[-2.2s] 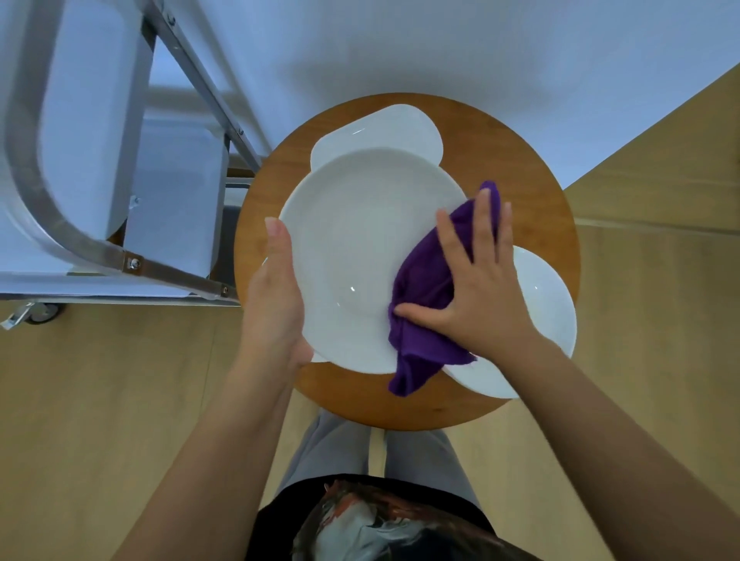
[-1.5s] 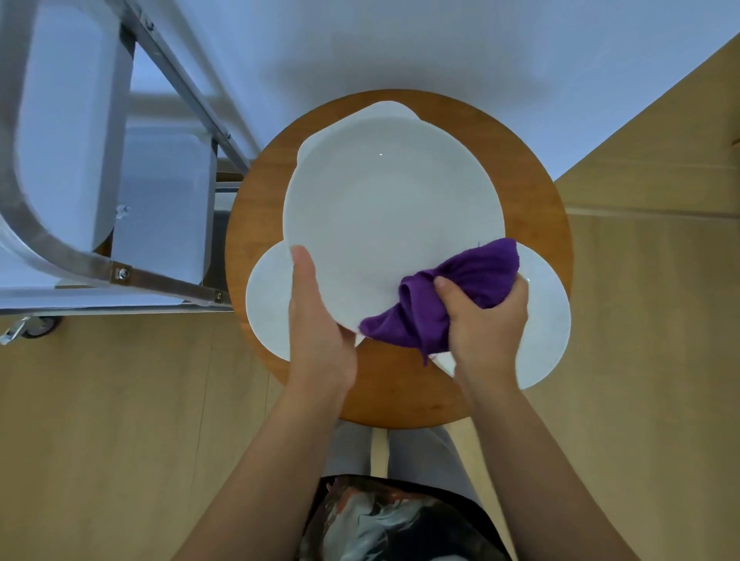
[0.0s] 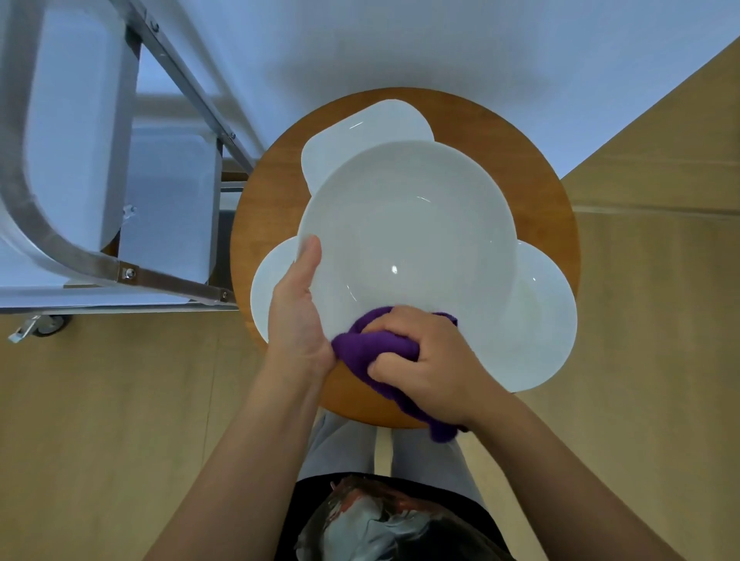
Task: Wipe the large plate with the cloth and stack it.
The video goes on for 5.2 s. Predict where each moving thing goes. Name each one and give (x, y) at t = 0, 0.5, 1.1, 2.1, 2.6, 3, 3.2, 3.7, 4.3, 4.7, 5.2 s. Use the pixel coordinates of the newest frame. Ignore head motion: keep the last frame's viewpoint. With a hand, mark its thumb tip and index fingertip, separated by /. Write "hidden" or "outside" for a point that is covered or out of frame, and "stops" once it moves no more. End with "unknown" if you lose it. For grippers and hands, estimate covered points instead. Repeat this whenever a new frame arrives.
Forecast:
purple cloth: (387, 359) (466, 336) (453, 311) (462, 246) (387, 281) (444, 275) (455, 290) (486, 304) (472, 305) (411, 314) (404, 280)
large round white plate: (407, 249) (374, 266) (407, 255) (342, 262) (340, 318) (366, 290) (366, 292) (398, 273) (377, 292) (354, 245) (351, 272)
left hand: (317, 240)/(346, 233) (294, 254)/(311, 239) (363, 212)/(368, 198) (315, 258)/(309, 216) (362, 306)/(373, 249) (350, 314)/(354, 248) (328, 300)/(337, 245) (332, 253)/(368, 233) (337, 283)/(352, 234) (371, 266)/(379, 249) (379, 306)/(373, 261)
right hand: (367, 357)/(351, 345) (453, 335)/(448, 290) (382, 321)/(417, 254) (456, 266)/(500, 173) (333, 280)/(365, 166) (445, 213)/(435, 196) (455, 229)/(449, 218) (487, 243)/(470, 248) (467, 250)/(467, 242) (414, 276)/(432, 267) (392, 216)/(401, 198)

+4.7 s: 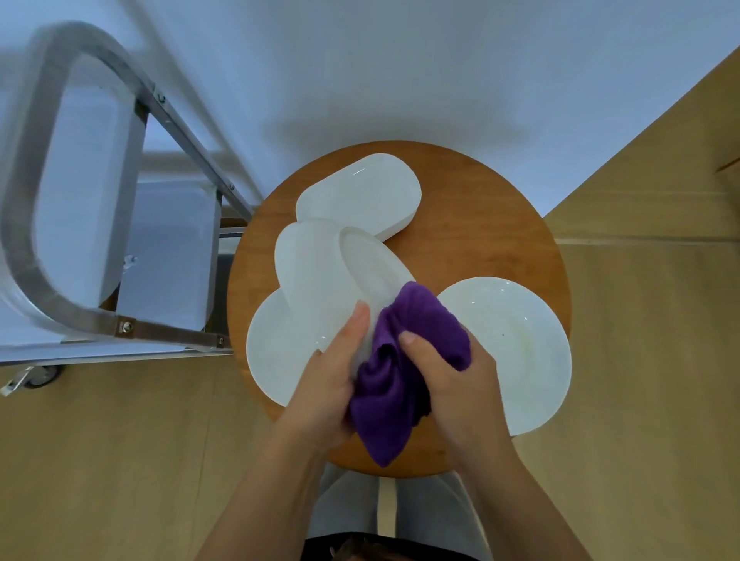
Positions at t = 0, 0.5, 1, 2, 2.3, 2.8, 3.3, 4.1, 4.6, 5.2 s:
purple cloth: (402, 364) (396, 327) (370, 387) (412, 388) (402, 382) (385, 383) (383, 385) (537, 410) (583, 372) (532, 329)
large round white plate: (345, 298) (343, 326) (308, 322) (319, 348) (316, 353) (314, 352) (315, 346) (306, 345) stops
left hand: (360, 320)/(369, 299) (367, 363)/(364, 310) (332, 343)/(340, 324) (248, 357)/(254, 352) (256, 370)/(259, 367) (258, 366)/(260, 369) (257, 352)/(250, 347) (435, 345)/(417, 346) (437, 329)/(424, 327) (439, 315)/(465, 317)
right hand: (403, 327)/(421, 317) (381, 267)/(389, 249) (369, 351)/(360, 348) (386, 356)/(408, 331) (387, 348)/(399, 326) (386, 347)/(398, 323) (379, 351)/(393, 325) (531, 395)/(523, 372) (591, 329)/(577, 326) (495, 330)/(552, 305)

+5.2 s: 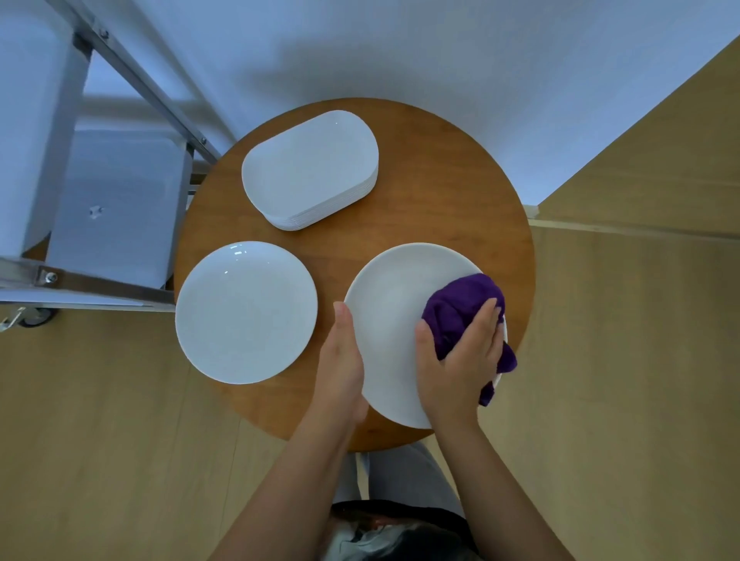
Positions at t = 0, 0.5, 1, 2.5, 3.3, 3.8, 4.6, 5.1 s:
purple cloth: (462, 318) (383, 270) (336, 356) (349, 322) (317, 359) (338, 408) (434, 374) (249, 285)
large round white plate: (423, 335) (411, 303) (372, 282) (344, 337) (304, 303) (282, 323) (267, 340) (243, 354)
left hand: (353, 294)/(382, 299) (311, 276)/(350, 275) (279, 261)/(313, 273) (260, 284)/(287, 277) (202, 263)/(255, 273) (193, 234)/(266, 267) (155, 344)/(239, 281) (234, 351)/(268, 310)
right hand: (421, 316)/(492, 294) (352, 279)/(389, 230) (329, 361)/(307, 331) (289, 293)/(293, 255) (268, 411)/(282, 332) (273, 428)/(297, 399) (434, 335)/(406, 319) (228, 282)/(192, 224)

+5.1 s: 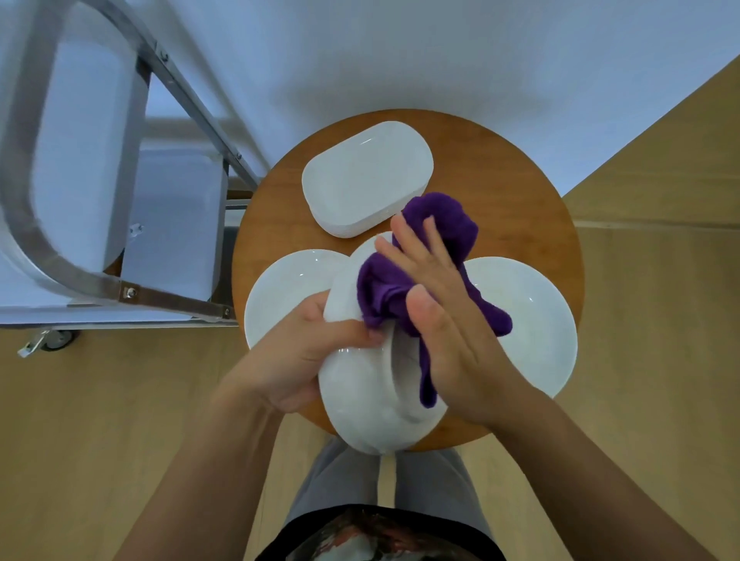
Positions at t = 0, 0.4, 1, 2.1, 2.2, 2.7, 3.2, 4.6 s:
purple cloth: (422, 278) (409, 260) (475, 271) (444, 331) (468, 292) (359, 237) (356, 340) (423, 306)
large round white plate: (384, 347) (369, 370) (383, 333) (321, 268) (328, 272) (320, 263) (283, 231) (312, 307)
left hand: (388, 343)/(400, 305) (402, 364)/(409, 313) (336, 335)/(358, 265) (294, 244)/(317, 209) (294, 258)/(327, 213) (274, 188)/(334, 194) (177, 177)/(250, 157) (257, 327)/(264, 297)
right hand: (400, 276)/(367, 224) (357, 279)/(361, 207) (474, 219)/(470, 169) (536, 271)/(465, 326) (591, 218)/(492, 218) (330, 209)/(347, 163) (351, 313)/(398, 256) (433, 245)/(443, 275)

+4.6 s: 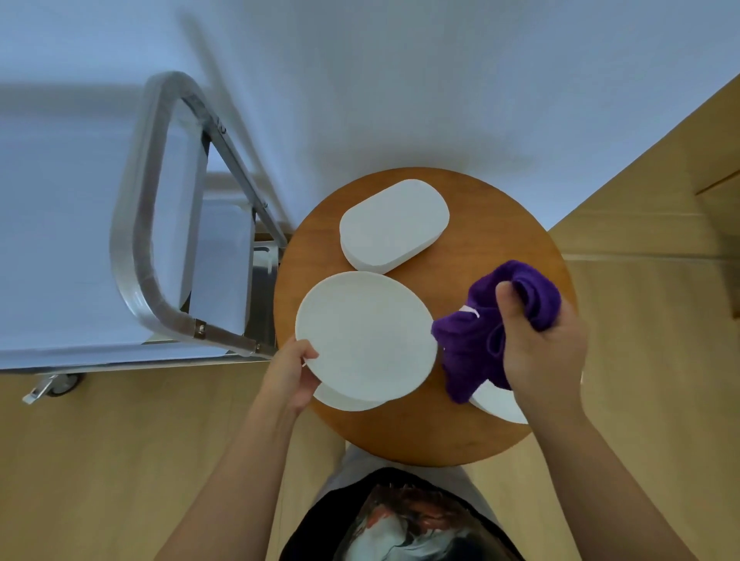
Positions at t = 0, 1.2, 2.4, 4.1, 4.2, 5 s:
purple cloth: (491, 326) (515, 357) (669, 362) hidden (495, 355) (511, 335)
large round white plate: (367, 335) (347, 347) stops
large round white plate: (499, 396) (499, 396) (596, 341) hidden (626, 330) outside
left hand: (322, 354)/(323, 329) (403, 348)/(387, 325) (460, 333)/(449, 327) unknown
right hand: (495, 283)/(506, 303) (534, 320)/(536, 316) (695, 320)/(675, 316) unknown

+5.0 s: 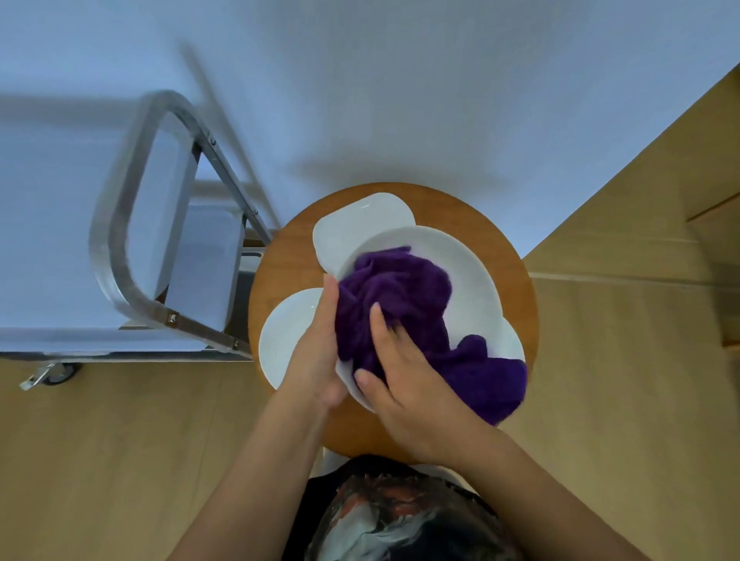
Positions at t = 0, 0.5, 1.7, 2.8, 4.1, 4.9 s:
purple cloth: (419, 326) (432, 286) (415, 347) (454, 374) (427, 271) (476, 321)
large round white plate: (419, 315) (427, 374) (392, 268) (419, 310) (374, 358) (412, 324)
left hand: (334, 280)/(367, 286) (347, 268)/(373, 271) (298, 253)/(319, 245) (332, 266)/(354, 259) (362, 233)/(356, 299) (303, 237)/(334, 269)
right hand: (354, 362)/(358, 300) (349, 294)/(373, 235) (435, 300)/(469, 293) (457, 323)/(467, 311) (387, 288)/(388, 278) (492, 253)/(497, 222)

